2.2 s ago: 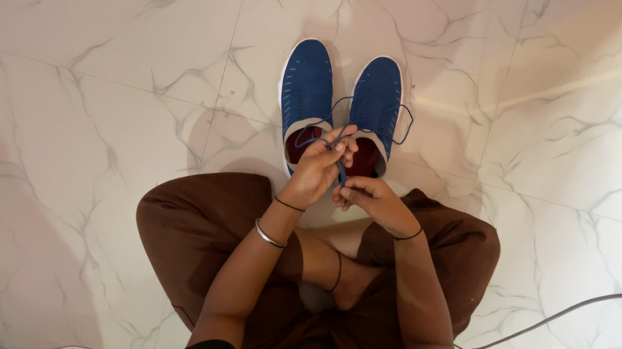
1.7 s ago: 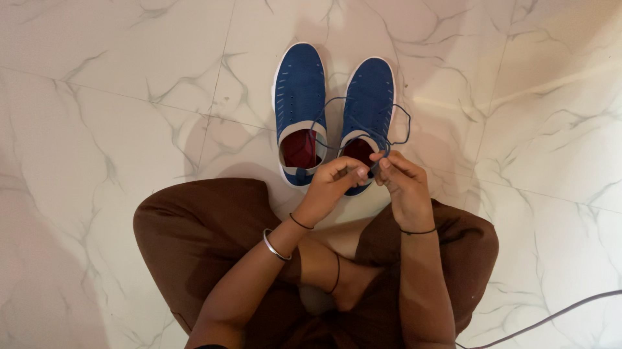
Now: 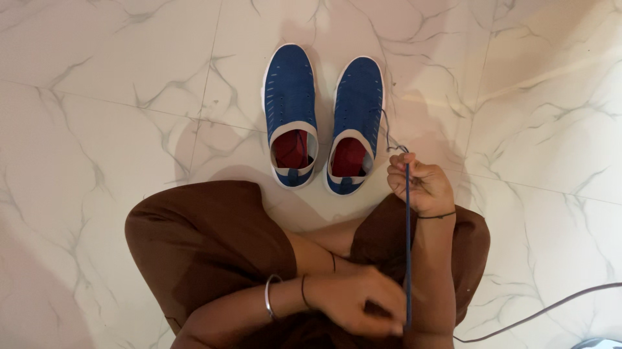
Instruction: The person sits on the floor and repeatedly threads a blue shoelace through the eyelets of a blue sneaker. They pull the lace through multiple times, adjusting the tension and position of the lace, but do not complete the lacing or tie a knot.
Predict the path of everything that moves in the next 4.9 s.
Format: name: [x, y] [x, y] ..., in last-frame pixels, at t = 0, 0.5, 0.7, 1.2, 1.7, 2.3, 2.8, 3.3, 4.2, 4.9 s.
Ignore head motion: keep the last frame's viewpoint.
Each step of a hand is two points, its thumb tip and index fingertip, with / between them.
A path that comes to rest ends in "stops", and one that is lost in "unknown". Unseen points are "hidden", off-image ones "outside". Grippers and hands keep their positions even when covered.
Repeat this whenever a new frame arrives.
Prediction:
blue sneaker with white sole: [356, 124] [386, 129] [387, 133] [382, 131] [382, 131] [382, 131] [382, 131] [382, 131] [378, 131] [380, 140]
blue shoelace: [407, 189] [394, 208] [399, 209] [362, 179] [382, 150] [363, 158] [363, 157] [381, 115] [408, 129] [382, 117]
right hand: [410, 161]/[410, 159] [393, 143]/[392, 144] [395, 134]/[393, 140] [391, 143]/[379, 146] [412, 141]/[403, 146] [366, 164]/[356, 159] [391, 145]/[384, 144] [479, 165]/[469, 166] [573, 176]/[581, 179] [446, 139]/[450, 130]

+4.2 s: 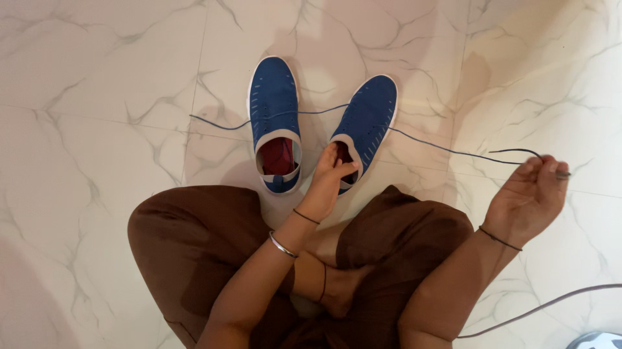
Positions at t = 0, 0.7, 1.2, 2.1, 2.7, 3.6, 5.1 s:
blue sneaker with white sole: [362, 131] [365, 140] [383, 151] [384, 150] [384, 150] [385, 150] [390, 148]
blue shoelace: [391, 128] [365, 117] [370, 131] [370, 129] stops
left hand: [355, 163]/[338, 138] [368, 177]/[343, 151] [387, 200]/[377, 167] [384, 198]/[374, 165] [382, 196]/[374, 164] [384, 195]/[368, 159] [388, 205]/[360, 161]
right hand: [546, 163]/[553, 166] [426, 135]/[429, 126] [423, 135]/[423, 129] [419, 136]/[418, 130] [419, 136]/[418, 130] [418, 144]/[407, 132] [405, 144]/[404, 137]

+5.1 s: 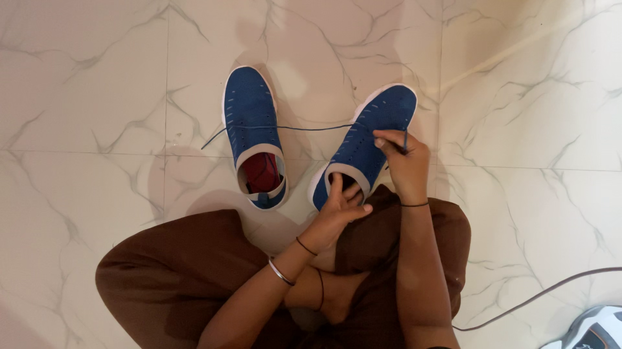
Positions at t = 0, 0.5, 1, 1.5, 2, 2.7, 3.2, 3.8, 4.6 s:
blue sneaker with white sole: [364, 147] [367, 152] [364, 151] [354, 146] [331, 139] [324, 140] [325, 142] [327, 143] [331, 140]
blue shoelace: [346, 126] [350, 130] [347, 130] [340, 127] [321, 112] [317, 115] stops
left hand: [368, 206]/[337, 163] [376, 218]/[343, 167] [375, 217]/[345, 167] [363, 204]/[330, 163] [328, 180]/[329, 170] [300, 166]/[302, 160] [302, 166]/[303, 161] [303, 168]/[305, 163] [306, 170]/[309, 164]
right hand: [379, 141]/[377, 134] [385, 137]/[386, 129] [376, 140]/[387, 121] [369, 146]/[387, 128] [356, 136]/[356, 127] [324, 133]/[333, 111] [321, 136]/[325, 116] stops

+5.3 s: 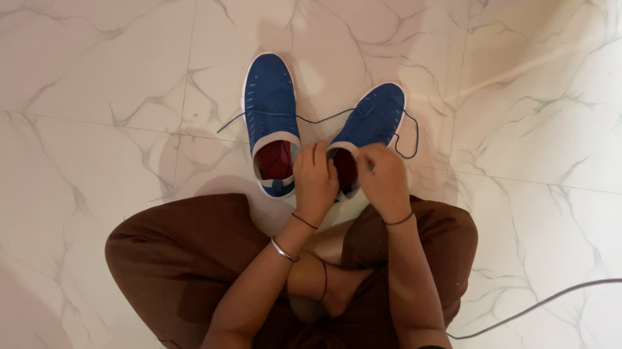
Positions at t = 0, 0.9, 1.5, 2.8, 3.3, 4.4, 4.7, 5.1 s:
blue sneaker with white sole: [364, 136] [369, 140] [363, 135] [369, 136] [372, 135] [380, 116] [417, 120] [414, 122]
blue shoelace: [348, 110] [348, 110] [348, 110] [348, 110] [348, 110] [363, 90] [375, 120] [381, 122]
left hand: [331, 162]/[325, 143] [345, 175]/[337, 142] [347, 177]/[341, 145] [346, 176]/[342, 144] [347, 174]/[346, 153] [352, 178]/[336, 179] [355, 179]/[337, 181] [359, 185]/[343, 185]
right hand: [359, 156]/[358, 155] [349, 171]/[351, 172] [347, 173]/[348, 174] [346, 169]/[351, 173] [348, 165]/[348, 166] [360, 161]/[355, 150] [366, 162]/[362, 157] [373, 156]/[372, 152]

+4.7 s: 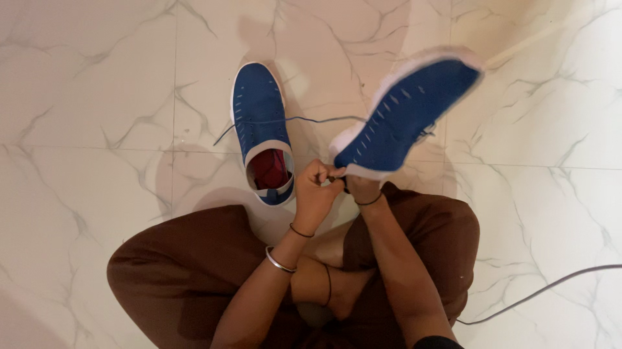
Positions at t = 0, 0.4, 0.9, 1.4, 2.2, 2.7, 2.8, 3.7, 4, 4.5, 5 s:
blue sneaker with white sole: [400, 116] [398, 119] [388, 127] [358, 136] [360, 140] [353, 144] [349, 146] [324, 158] [322, 157] [330, 154] [329, 151]
blue shoelace: [360, 119] [367, 120] [363, 116] [338, 113] [343, 185] [361, 178] [365, 178] [289, 201] [281, 197] [296, 169] [317, 168]
left hand: [341, 182]/[323, 185] [346, 187]/[329, 188] [350, 186]/[348, 177] [337, 175]/[331, 163] [342, 171]/[333, 166] [365, 198]/[355, 207] [376, 216]/[362, 226] [126, 320]/[168, 290] [113, 269]/[151, 247] [138, 219]/[112, 211] [317, 192]/[311, 177]
right hand: [354, 162]/[350, 158] [361, 155]/[360, 152] [357, 151]/[357, 151] [336, 173]/[342, 172] outside [369, 126]/[373, 116] [354, 133]/[358, 109] [308, 164]/[308, 156] [301, 171]/[299, 152] [311, 172]/[306, 165] [404, 160]/[397, 153]

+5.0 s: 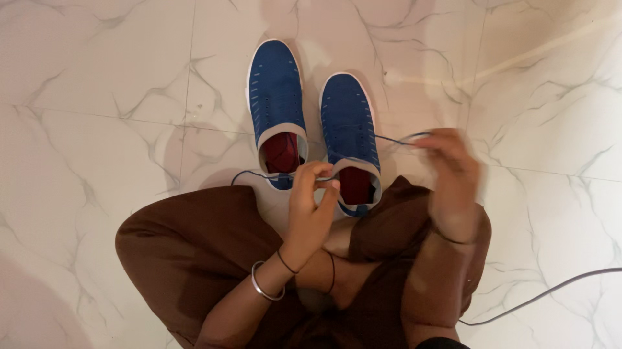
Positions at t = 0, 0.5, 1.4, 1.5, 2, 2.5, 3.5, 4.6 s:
blue sneaker with white sole: [350, 142] [344, 141] [337, 150] [337, 151] [339, 147] [367, 140] [396, 148] [395, 147]
blue shoelace: [355, 158] [402, 135] [360, 142] [355, 142] [354, 130] [378, 137] [396, 149] [391, 147]
left hand: [334, 184]/[329, 168] [358, 196]/[354, 174] [341, 165]/[351, 168] [339, 165]/[350, 167] [348, 170]/[363, 183] [369, 183]/[370, 208] [376, 190]/[372, 213] [376, 189]/[376, 209]
right hand: [426, 158]/[421, 150] [565, 160]/[605, 149] [428, 138]/[425, 133] [398, 138]/[395, 132] [360, 138]/[356, 133] [388, 139]/[389, 132] [419, 157]/[416, 150] [407, 164]/[407, 162]

